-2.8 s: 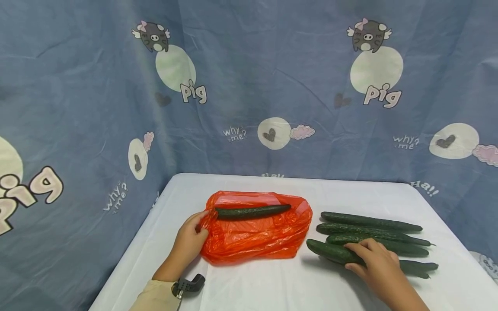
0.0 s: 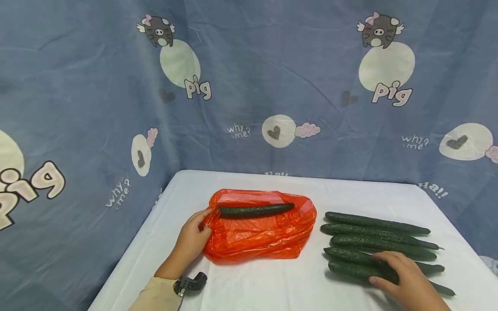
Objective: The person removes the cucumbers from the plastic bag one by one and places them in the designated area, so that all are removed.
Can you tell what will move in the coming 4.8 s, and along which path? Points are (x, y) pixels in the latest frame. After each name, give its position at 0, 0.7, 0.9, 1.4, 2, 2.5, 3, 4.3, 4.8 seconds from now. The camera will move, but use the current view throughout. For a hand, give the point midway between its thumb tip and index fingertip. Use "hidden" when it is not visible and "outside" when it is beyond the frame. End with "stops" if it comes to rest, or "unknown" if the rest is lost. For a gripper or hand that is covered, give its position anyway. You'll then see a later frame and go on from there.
right hand: (361, 266) (336, 243) (330, 237) (310, 218) (284, 206) (264, 203) (254, 200) (237, 212) (237, 213)

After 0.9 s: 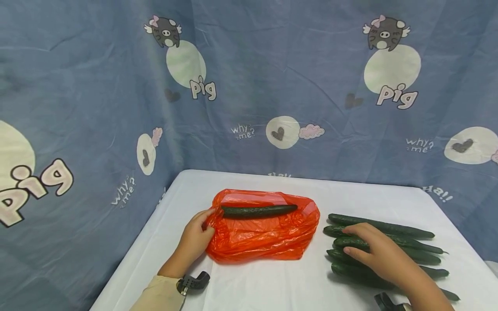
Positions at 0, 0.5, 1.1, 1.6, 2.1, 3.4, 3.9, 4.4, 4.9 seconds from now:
right hand: (333, 238) (313, 220) (288, 207) (268, 204) (258, 201) (240, 212) (240, 214) (242, 213) (244, 213)

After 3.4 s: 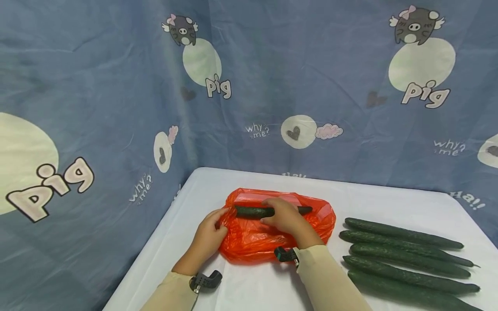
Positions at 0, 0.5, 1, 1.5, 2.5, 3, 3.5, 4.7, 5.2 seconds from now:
green cucumber: (273, 213) (273, 212) (274, 213) (275, 213) (276, 217) (274, 218) (290, 224) (339, 255) (354, 269)
right hand: (253, 212) (253, 214) (255, 213) (257, 213) (261, 217) (261, 219) (275, 225) (326, 253) (337, 266)

